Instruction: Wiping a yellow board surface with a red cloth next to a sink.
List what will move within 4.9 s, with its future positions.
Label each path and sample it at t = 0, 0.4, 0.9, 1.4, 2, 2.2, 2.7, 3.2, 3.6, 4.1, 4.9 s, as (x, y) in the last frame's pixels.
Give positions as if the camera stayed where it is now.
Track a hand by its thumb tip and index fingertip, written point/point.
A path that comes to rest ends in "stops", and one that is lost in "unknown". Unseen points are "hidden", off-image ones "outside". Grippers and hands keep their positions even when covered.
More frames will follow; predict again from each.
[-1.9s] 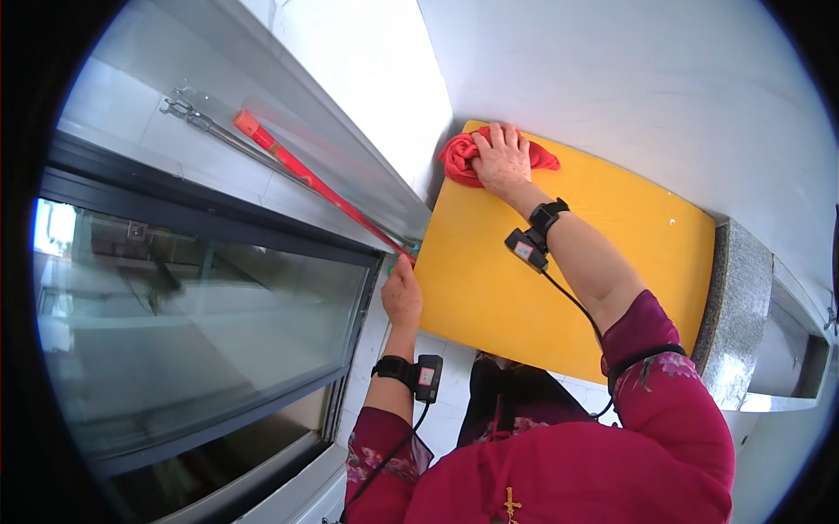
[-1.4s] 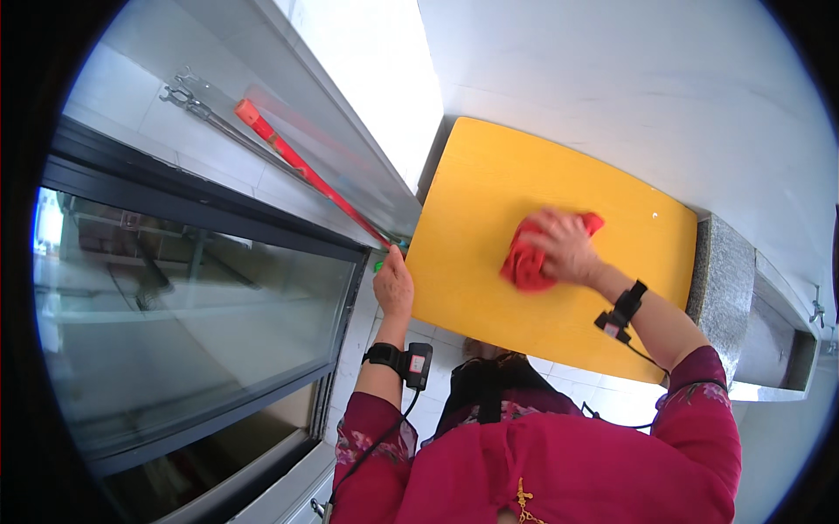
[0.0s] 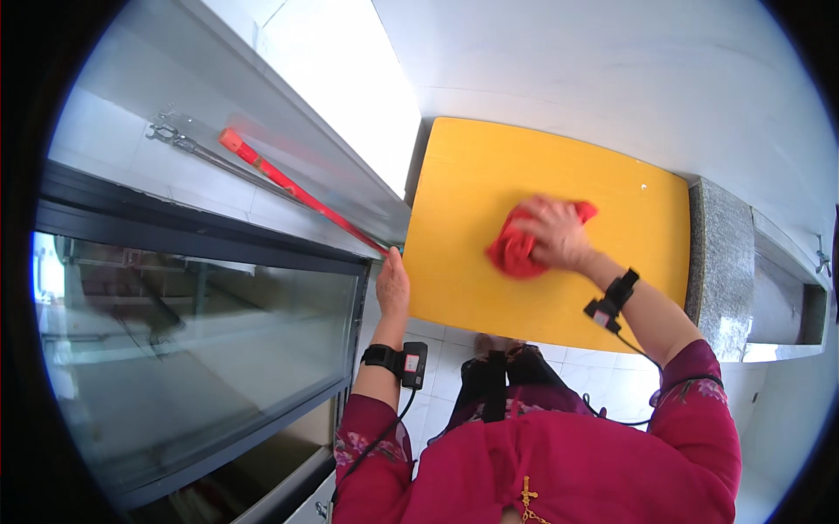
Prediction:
red cloth: (531, 238) (469, 243) (659, 207) (628, 273) (619, 272) (650, 259) (612, 319) (584, 210) (561, 243) (619, 230) (585, 213)
left hand: (392, 249)/(400, 256) (398, 252)/(402, 261) (408, 241)/(412, 257) (400, 245)/(403, 258) (396, 271)/(403, 274) (391, 304)/(395, 302) (409, 379)/(410, 379) (428, 421)/(445, 432) (435, 413)/(454, 423) (432, 412)/(449, 418) (428, 415)/(445, 423)
right hand: (532, 247)/(515, 224) (480, 252)/(464, 226) (656, 205)/(665, 186) (633, 274)/(623, 250) (628, 270)/(619, 243) (653, 258)/(649, 232) (617, 315)/(604, 289) (590, 209)/(587, 182) (572, 241)/(556, 215) (621, 227)/(617, 202) (588, 211)/(581, 185)

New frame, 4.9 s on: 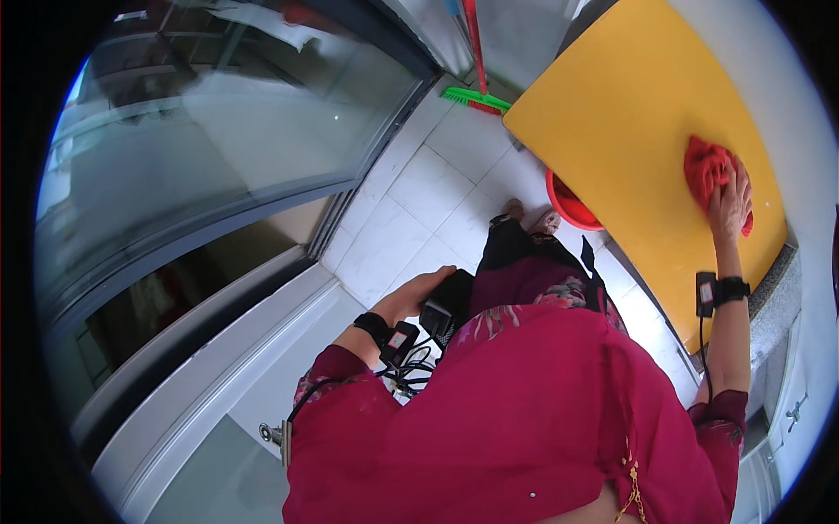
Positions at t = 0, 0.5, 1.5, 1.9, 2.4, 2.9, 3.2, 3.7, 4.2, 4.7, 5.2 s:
red cloth: (712, 178) (634, 203) (692, 168) (593, 71) (727, 246) (653, 254) (748, 230) (630, 157) (593, 63) (756, 237) (617, 190)
left hand: (454, 265)/(463, 281) (450, 268)/(459, 282) (440, 273)/(451, 289) (436, 287)/(443, 300) (433, 270)/(443, 286) (441, 280)/(444, 275) (438, 302)/(435, 279) (436, 299)/(436, 293) (423, 308)/(433, 311) (429, 263)/(429, 271) (519, 81)/(508, 81)
right hand: (716, 179)/(725, 156) (643, 210)/(629, 175) (691, 173)/(696, 143) (590, 76)/(589, 45) (726, 252)/(741, 231) (652, 269)/(652, 239) (748, 225)/(763, 225) (632, 176)/(618, 142) (590, 74)/(587, 41) (755, 235)/(770, 232) (615, 212)/(604, 179)

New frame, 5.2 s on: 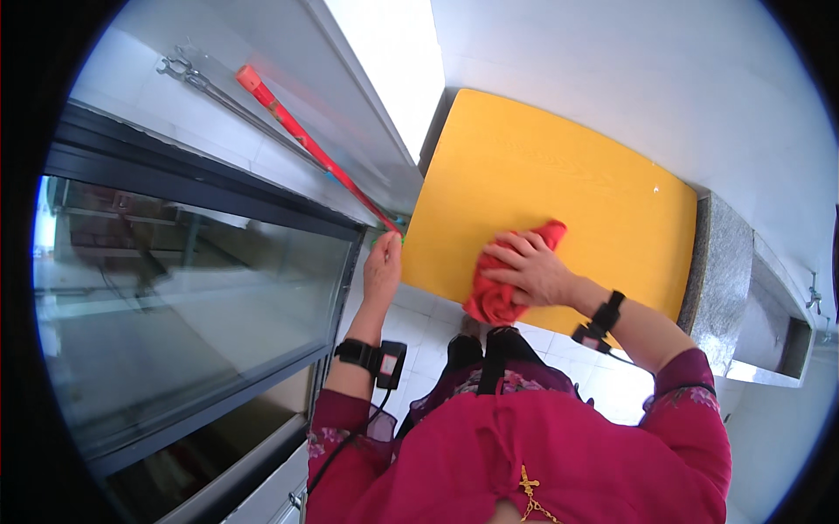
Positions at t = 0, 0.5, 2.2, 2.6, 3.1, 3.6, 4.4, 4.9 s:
red cloth: (507, 278) (507, 131) (662, 229) (658, 229) (587, 299) (546, 192) (475, 118) (472, 115)
left hand: (395, 235)/(393, 234) (404, 229)/(405, 238) (396, 228)/(399, 239) (384, 228)/(385, 240) (384, 227)/(387, 241) (404, 225)/(408, 240) (406, 228)/(412, 242) (411, 228)/(416, 241)
right hand: (516, 295)/(489, 277) (504, 134)/(506, 110) (661, 233)/(676, 217) (655, 233)/(670, 215) (583, 313)/(580, 286) (544, 208)/(551, 181) (466, 122)/(475, 101) (464, 113)/(470, 95)

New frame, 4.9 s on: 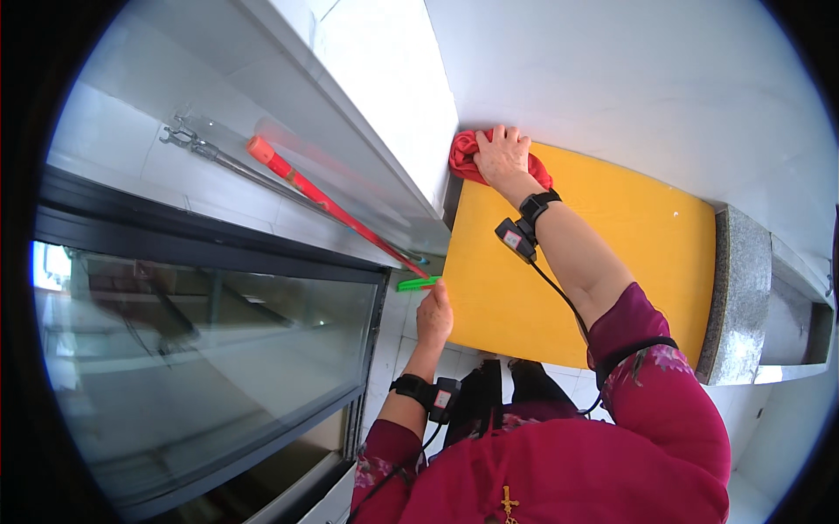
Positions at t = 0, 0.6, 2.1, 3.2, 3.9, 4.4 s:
red cloth: (488, 157) (489, 158) (477, 319) (602, 293) (645, 243) (676, 280)
left hand: (439, 278)/(444, 288) (440, 278)/(444, 290) (407, 283)/(446, 275) (448, 268)/(448, 270) (431, 266)/(426, 268) (425, 266)/(420, 269)
right hand: (480, 156)/(483, 137) (482, 161)/(487, 141) (492, 328)/(463, 311) (606, 306)/(609, 280) (640, 255)/(651, 236) (674, 282)/(687, 263)

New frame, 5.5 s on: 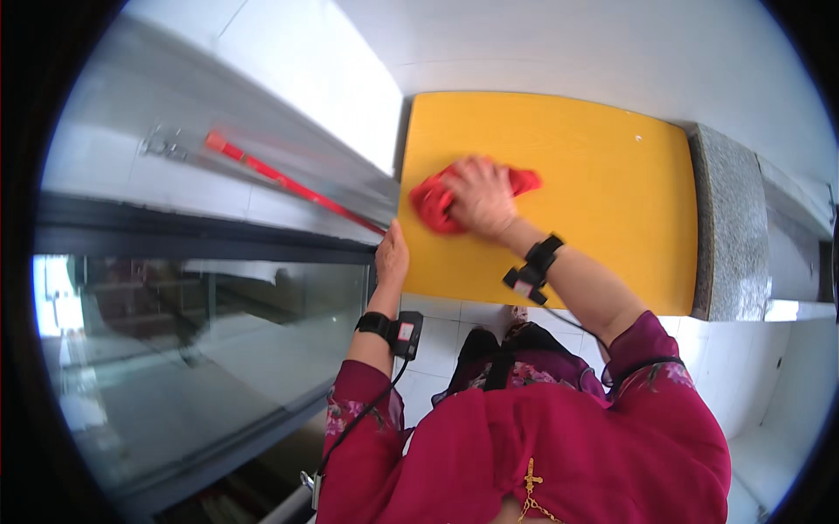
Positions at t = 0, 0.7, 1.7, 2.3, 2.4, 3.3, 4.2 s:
red cloth: (458, 196) (429, 256) (468, 277) (439, 271) (433, 270) (447, 221) (497, 123)
left hand: (392, 221)/(398, 229) (408, 315)/(428, 316) (428, 360)/(437, 361) (431, 360)/(440, 360) (429, 356)/(437, 356) (410, 289)/(408, 277) (436, 297)/(404, 274)
right hand: (461, 207)/(454, 181) (441, 265)/(418, 246) (474, 282)/(446, 266) (453, 277)/(419, 265) (446, 277)/(412, 266) (461, 216)/(429, 210) (489, 133)/(487, 112)

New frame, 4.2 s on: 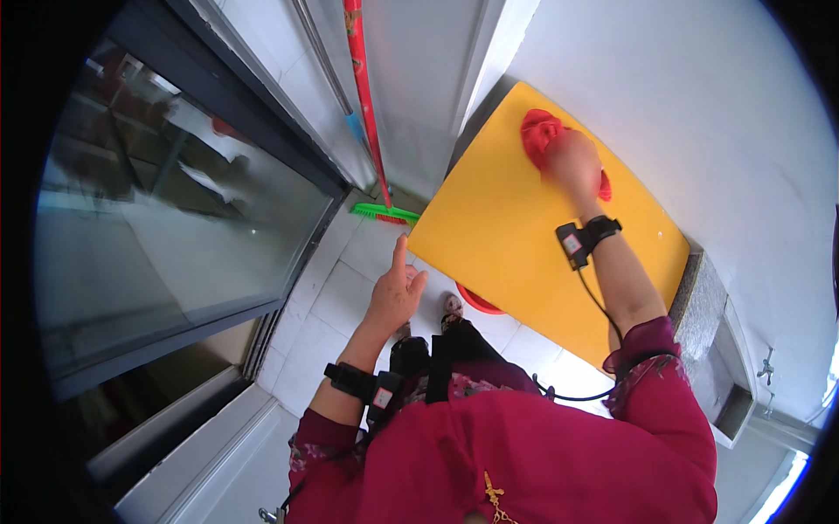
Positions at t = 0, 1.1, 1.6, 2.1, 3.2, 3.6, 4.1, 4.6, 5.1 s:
red cloth: (557, 149) (576, 337) (603, 207) (665, 252) (514, 196) (494, 146) (512, 129) (503, 184) (532, 313)
left hand: (425, 278)/(399, 238) (424, 228)/(399, 202) (422, 232)/(396, 201) (422, 235)/(394, 202) (423, 233)/(402, 213) (430, 229)/(409, 211) (438, 226)/(418, 209) (386, 240)/(409, 241) (410, 218)/(405, 216)
right hand: (546, 153)/(554, 134) (568, 337)/(577, 316) (599, 214)/(610, 201) (661, 241)/(674, 238) (520, 197)/(504, 172) (491, 154)/(487, 129) (506, 134)/(505, 108) (503, 190)/(496, 162) (532, 326)/(524, 301)

